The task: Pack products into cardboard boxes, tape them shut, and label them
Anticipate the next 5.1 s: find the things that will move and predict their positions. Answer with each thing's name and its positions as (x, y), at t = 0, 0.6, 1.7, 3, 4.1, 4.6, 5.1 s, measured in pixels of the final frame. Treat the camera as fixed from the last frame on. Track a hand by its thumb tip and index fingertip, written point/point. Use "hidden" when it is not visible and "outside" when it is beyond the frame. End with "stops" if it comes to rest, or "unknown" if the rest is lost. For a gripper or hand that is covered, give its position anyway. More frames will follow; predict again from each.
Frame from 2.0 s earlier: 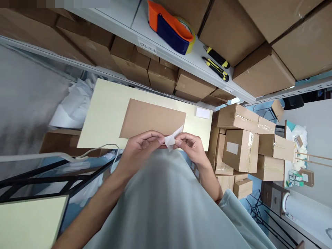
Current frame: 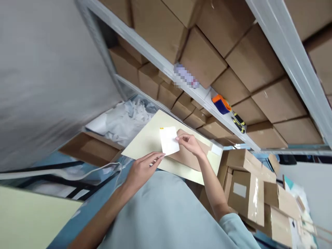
white adhesive label: (169, 140) (215, 155) (192, 152) (190, 150) (193, 151) (190, 151) (189, 151)
left hand: (162, 158)/(165, 157) (205, 158)/(199, 155) (189, 147)/(186, 149) (188, 145)/(183, 147) (192, 151)/(193, 143) (186, 157)/(192, 144) (191, 146)/(192, 142)
right hand: (175, 139)/(176, 143) (214, 164)/(211, 163) (196, 153)/(195, 157) (195, 152)/(193, 154) (194, 153)/(197, 146) (189, 159)/(193, 147) (194, 148)/(193, 142)

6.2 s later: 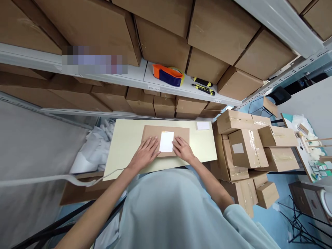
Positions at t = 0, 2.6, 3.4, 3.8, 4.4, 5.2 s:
small brown cardboard box: (166, 141) (157, 139) (158, 135) stops
white adhesive label: (167, 142) (155, 136) (151, 136) stops
orange and blue tape dispenser: (168, 75) (168, 75) (164, 73) (168, 81) (170, 136) (136, 151)
left hand: (159, 151)/(159, 139) (149, 143)/(138, 139) (154, 110)/(152, 103) (149, 113)/(150, 106) (154, 149)/(159, 143) (67, 177)/(41, 166)
right hand: (173, 148)/(173, 141) (173, 146)/(178, 146) (166, 82)/(168, 74) (163, 88)/(165, 87) (159, 145)/(157, 143) (143, 159)/(138, 158)

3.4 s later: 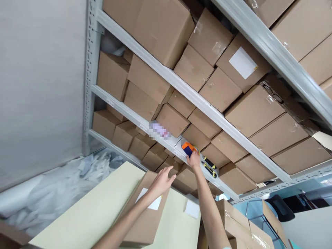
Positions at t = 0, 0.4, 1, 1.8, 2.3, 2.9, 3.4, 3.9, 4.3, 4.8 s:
small brown cardboard box: (145, 209) (145, 209) (145, 209) (145, 209) (145, 209) (145, 209) (145, 209) (145, 209) (145, 209) (153, 201)
orange and blue tape dispenser: (189, 149) (191, 157) (173, 208) (150, 211) (142, 248) outside outside outside outside outside
left hand: (174, 175)/(174, 168) (172, 177)/(174, 171) (159, 216)/(165, 211) (123, 208)/(132, 193) outside outside (96, 245)/(100, 236) (108, 230)/(112, 222) (108, 233)/(108, 224) (133, 237)/(127, 225)
right hand: (188, 156)/(192, 151) (188, 162)/(188, 160) (166, 213)/(159, 212) (144, 225)/(141, 221) outside outside outside outside outside outside

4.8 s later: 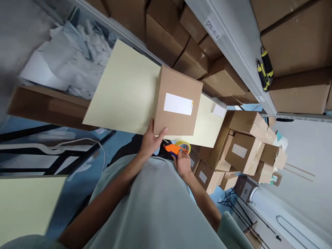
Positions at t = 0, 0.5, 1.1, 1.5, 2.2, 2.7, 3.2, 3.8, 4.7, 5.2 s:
small brown cardboard box: (177, 103) (179, 103) (182, 106) (180, 106) (183, 107) (184, 114) (169, 111) (170, 110) (174, 116) (173, 118)
white adhesive label: (178, 104) (182, 105) (184, 107) (180, 105) (188, 107) (189, 114) (171, 111) (171, 112) (174, 117) (174, 115)
orange and blue tape dispenser: (176, 149) (183, 143) (200, 123) (185, 129) (185, 138) (211, 131) (190, 133) (196, 143) (202, 135) (223, 122)
left hand: (167, 128)/(157, 117) (170, 126)/(160, 122) (176, 128)/(164, 121) (168, 113)/(161, 102) (208, 122)/(208, 118) (206, 132)/(205, 129) (201, 118)/(200, 107) (195, 132)/(195, 124) (193, 143)/(194, 137) (211, 138)/(213, 133)
right hand: (173, 155)/(177, 154) (182, 151)/(185, 147) (201, 129)/(202, 124) (189, 136)/(187, 131) (188, 144)/(187, 139) (211, 138)/(211, 133) (194, 139)/(191, 133) (196, 149)/(194, 143) (202, 139)/(201, 136) (221, 128)/(223, 122)

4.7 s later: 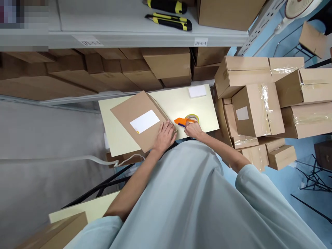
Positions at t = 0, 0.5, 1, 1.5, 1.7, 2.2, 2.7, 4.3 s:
orange and blue tape dispenser: (186, 122) (184, 98) outside outside outside stops
left hand: (175, 133)/(177, 128) (176, 120)/(178, 114) (127, 49)/(104, 9) (142, 98)/(131, 79) (152, 121)/(145, 109) (169, 125)/(168, 118) stops
right hand: (187, 125)/(189, 122) (183, 104)/(187, 96) (106, 10)/(102, 6) outside (154, 62)/(150, 49) (181, 125)/(178, 123) (176, 125)/(176, 125) (180, 123)/(183, 125)

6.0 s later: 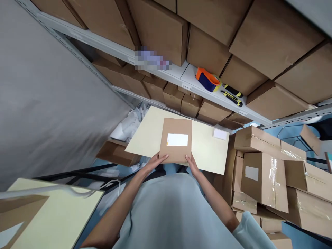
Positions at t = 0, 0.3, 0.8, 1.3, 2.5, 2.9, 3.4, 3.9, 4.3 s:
small brown cardboard box: (176, 140) (182, 140) (185, 150) (194, 182) outside outside outside outside outside
white adhesive label: (177, 140) (183, 138) (197, 154) (217, 197) outside outside outside outside hidden
left hand: (170, 155)/(168, 152) (167, 156)/(167, 148) (170, 163)/(177, 152) (183, 218)/(190, 200) outside outside outside outside outside
right hand: (185, 155)/(186, 149) (190, 155)/(188, 153) (195, 174)/(187, 169) (214, 229)/(203, 215) outside outside outside outside outside

